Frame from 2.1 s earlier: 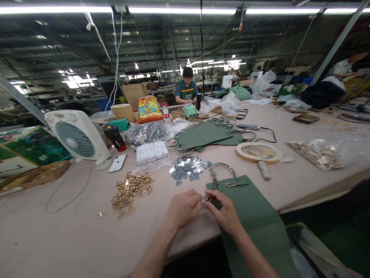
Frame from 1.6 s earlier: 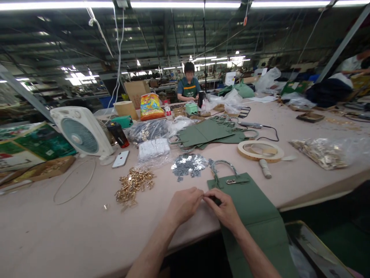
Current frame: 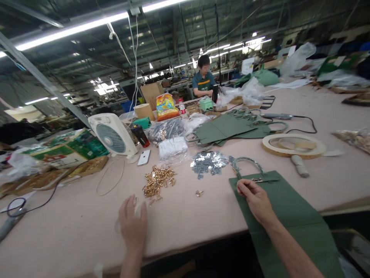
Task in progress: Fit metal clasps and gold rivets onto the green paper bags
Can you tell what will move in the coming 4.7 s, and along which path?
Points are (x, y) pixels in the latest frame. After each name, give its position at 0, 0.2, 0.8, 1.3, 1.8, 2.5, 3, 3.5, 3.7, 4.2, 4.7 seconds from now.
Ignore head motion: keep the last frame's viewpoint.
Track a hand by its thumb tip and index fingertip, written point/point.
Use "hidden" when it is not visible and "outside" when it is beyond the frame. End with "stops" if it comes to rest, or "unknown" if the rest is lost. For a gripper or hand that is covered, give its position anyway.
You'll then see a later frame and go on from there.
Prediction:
gold metal clasp: (199, 193) (199, 193) (235, 181) (233, 180) (231, 181) (233, 180) (230, 181) (235, 183) (232, 182) (235, 184) (235, 182)
left hand: (147, 203)/(138, 193) (191, 198)/(185, 185) (234, 185)/(238, 183) (232, 184)/(237, 182) (230, 184)/(236, 182) (231, 184)/(232, 178) (231, 188)/(230, 178) (233, 187)/(231, 179) (234, 187)/(231, 178) (236, 191)/(234, 180) (237, 188)/(235, 178)
right hand: (239, 185)/(238, 185) (239, 187)/(238, 186) (240, 177)/(238, 176) (236, 181)/(235, 182) (234, 182)/(232, 182) (237, 181)/(236, 172) (233, 184)/(227, 182) (238, 180)/(233, 176) (236, 183)/(231, 180) (235, 180)/(233, 182) (239, 176)/(236, 182)

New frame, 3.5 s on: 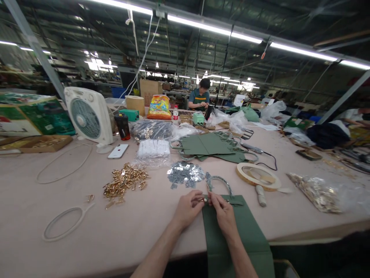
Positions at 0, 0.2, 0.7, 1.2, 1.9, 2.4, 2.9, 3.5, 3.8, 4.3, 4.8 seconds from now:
left hand: (204, 204)/(205, 195) (205, 204)/(204, 195) (206, 208)/(206, 197) (208, 205)/(209, 195) (201, 197)/(204, 192) (203, 200)/(205, 193) (201, 198)/(203, 195) (206, 203)/(209, 200) (204, 201)/(207, 197) (206, 202)/(208, 198) (202, 199)/(204, 200)
right hand: (211, 197)/(206, 193) (208, 200)/(204, 196) (208, 197)/(205, 199) (213, 194)/(208, 199) (208, 199)/(208, 192) (207, 200)/(205, 199) (207, 201)/(205, 201) (211, 198)/(208, 204) (221, 196)/(211, 195) (210, 202)/(207, 195) (207, 204)/(205, 200)

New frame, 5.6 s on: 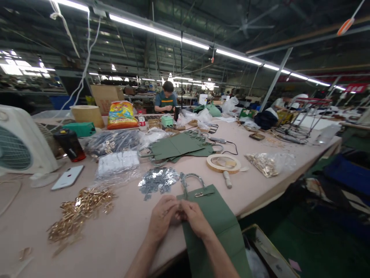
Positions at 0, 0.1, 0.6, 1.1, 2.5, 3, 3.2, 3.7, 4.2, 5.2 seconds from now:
green paper bag with handles: (212, 228) (212, 228) (207, 232) (201, 230) (177, 229) stops
gold metal clasp: (179, 208) (176, 209) (201, 196) (189, 189) (170, 194) (169, 196) stops
left hand: (177, 205)/(180, 205) (177, 206)/(178, 200) (187, 205)/(179, 192) (182, 209)/(176, 204) (156, 206)/(162, 198) (156, 206)/(160, 197) (156, 206)/(160, 197) (157, 206)/(159, 197) (159, 204)/(161, 197) (158, 203)/(161, 197)
right hand: (181, 203)/(173, 209) (178, 211)/(174, 210) (204, 198)/(203, 192) (193, 191)/(189, 187) (174, 196)/(170, 192) (174, 197)/(169, 194) (174, 198)/(168, 196) (174, 199)/(166, 199) (174, 200)/(167, 199) (177, 198)/(169, 197)

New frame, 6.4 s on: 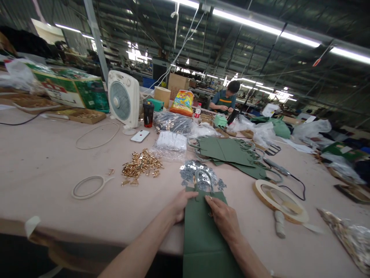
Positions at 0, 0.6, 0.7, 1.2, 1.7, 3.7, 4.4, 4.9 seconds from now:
green paper bag with handles: (208, 236) (208, 236) (208, 236) (207, 232) (212, 231) hidden (220, 226) (230, 247)
gold metal clasp: (206, 198) (205, 197) (204, 197) (205, 198) (209, 198) hidden (217, 200) (223, 203)
left hand: (199, 195)/(200, 191) (198, 193)/(201, 194) (198, 193)/(201, 193) (199, 194)/(200, 190) (199, 203)/(189, 185) unknown
right hand: (217, 208)/(206, 197) (217, 209)/(204, 197) (217, 211)/(203, 197) (217, 215)/(205, 198) (218, 212)/(215, 198) (162, 182)/(158, 179) (144, 178)/(146, 173) (147, 180)/(144, 178)

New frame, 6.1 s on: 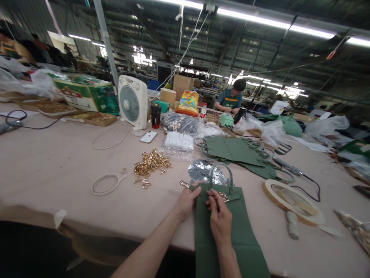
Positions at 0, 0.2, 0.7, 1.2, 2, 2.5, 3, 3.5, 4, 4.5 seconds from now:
green paper bag with handles: (225, 232) (226, 232) (225, 231) (224, 231) (222, 230) (219, 217) (220, 216) (221, 214) (238, 251) (241, 252)
small gold rivet fitting: (209, 192) (208, 192) (208, 194) (209, 193) (203, 192) (201, 197) (203, 197) (205, 197) (206, 198) hidden
small gold rivet fitting: hidden hidden hidden hidden hidden hidden hidden hidden (137, 186) (214, 190)
left hand: (202, 188)/(205, 182) (202, 188)/(205, 182) (202, 188)/(205, 182) (203, 189)/(205, 182) (202, 190)/(205, 184) (197, 193)/(196, 181) unknown
right hand: (212, 199)/(212, 191) (211, 200)/(207, 191) (210, 199)/(210, 194) (209, 196)/(210, 192) (205, 194)/(204, 192) (214, 197)/(212, 194) (154, 192)/(153, 184) (131, 189)/(128, 183) (139, 182)/(140, 183) (219, 191)/(211, 188)

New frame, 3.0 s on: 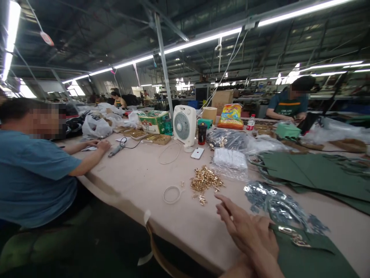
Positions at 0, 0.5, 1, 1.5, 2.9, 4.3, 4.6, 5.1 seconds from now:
green paper bag with handles: (316, 269) (316, 267) outside outside outside outside stops
gold metal clasp: (305, 240) (302, 241) (315, 243) hidden (320, 249) hidden hidden hidden
small gold rivet fitting: hidden hidden (200, 200) (303, 228) outside (346, 251) (343, 251) (342, 250)
right hand: (221, 211)/(218, 202) (195, 202)/(191, 196) (201, 197)/(201, 198) (313, 231)/(296, 223) outside (352, 255)/(343, 250) (349, 255)/(342, 250) (347, 255)/(340, 250)

